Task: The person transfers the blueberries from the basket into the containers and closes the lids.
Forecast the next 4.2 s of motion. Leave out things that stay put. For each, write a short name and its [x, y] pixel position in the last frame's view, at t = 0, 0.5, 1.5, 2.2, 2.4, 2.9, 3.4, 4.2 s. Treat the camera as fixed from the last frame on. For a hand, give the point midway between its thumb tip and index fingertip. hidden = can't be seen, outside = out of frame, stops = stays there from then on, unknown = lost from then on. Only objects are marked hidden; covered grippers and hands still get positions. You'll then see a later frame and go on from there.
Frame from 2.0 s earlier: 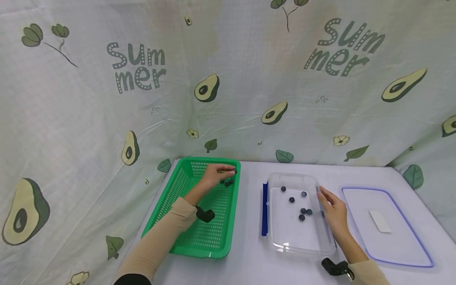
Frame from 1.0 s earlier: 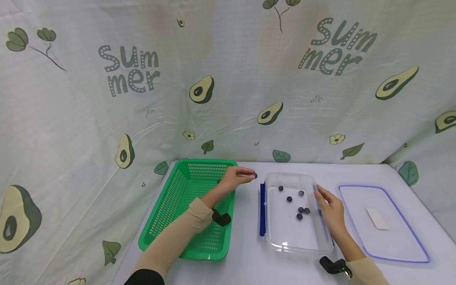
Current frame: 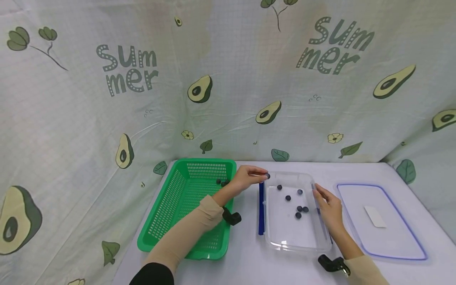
dark blueberry: [268, 176] [274, 180] [292, 204] stops
left hand: [270, 177] [277, 181] [281, 187] [261, 171] [255, 168] [237, 164] [222, 167] [217, 176]

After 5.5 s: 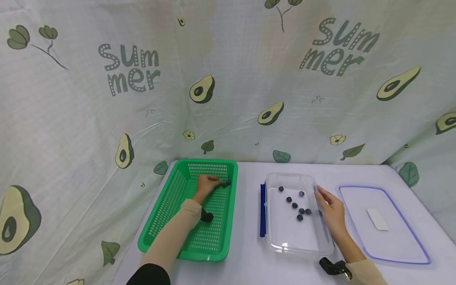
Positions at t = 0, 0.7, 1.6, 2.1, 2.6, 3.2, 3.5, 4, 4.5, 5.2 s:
dark blueberry: [220, 183] [219, 183] [215, 176] [222, 172] [230, 173] [245, 172] [254, 174] [265, 175] [275, 181] [281, 188]
left hand: [220, 182] [219, 182] [216, 175] [221, 172] [230, 171] [244, 172] [253, 173] [265, 175] [275, 180] [282, 187]

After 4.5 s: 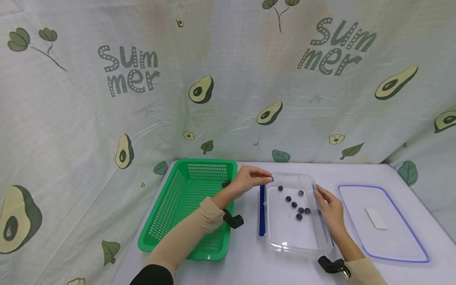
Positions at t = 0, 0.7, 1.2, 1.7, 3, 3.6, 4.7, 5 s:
dark blueberry: [272, 179] [278, 186] [279, 188] [289, 208] stops
left hand: [274, 180] [280, 187] [282, 191] [283, 194] [251, 166] [229, 165] [220, 177] [221, 179]

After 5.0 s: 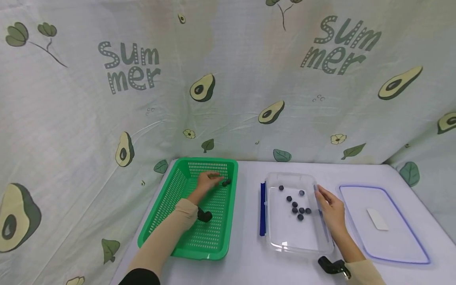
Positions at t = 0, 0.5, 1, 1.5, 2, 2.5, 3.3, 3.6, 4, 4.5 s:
dark blueberry: [224, 184] [224, 184] [225, 183] [226, 183] [226, 183] [226, 184] [222, 175] [225, 173] [229, 172] [236, 173]
left hand: [222, 178] [224, 180] [226, 182] [226, 184] [227, 185] [225, 185] [222, 176] [224, 173] [228, 172] [236, 172]

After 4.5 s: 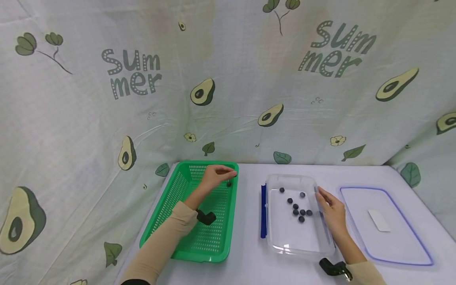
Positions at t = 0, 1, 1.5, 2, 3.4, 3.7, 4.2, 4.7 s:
dark blueberry: [236, 175] [259, 177] [275, 182] [281, 187] [278, 220] stops
left hand: [236, 174] [261, 176] [277, 182] [284, 188] [261, 167] [247, 160] [229, 162] [224, 171]

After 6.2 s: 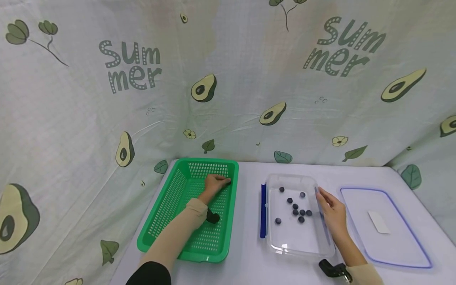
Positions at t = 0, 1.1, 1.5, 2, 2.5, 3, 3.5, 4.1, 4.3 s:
dark blueberry: [229, 182] [227, 182] [226, 178] [226, 172] [232, 171] [244, 170] [258, 174] [272, 179] [275, 183]
left hand: [229, 181] [228, 181] [225, 178] [226, 172] [233, 170] [245, 171] [259, 175] [274, 181] [277, 184]

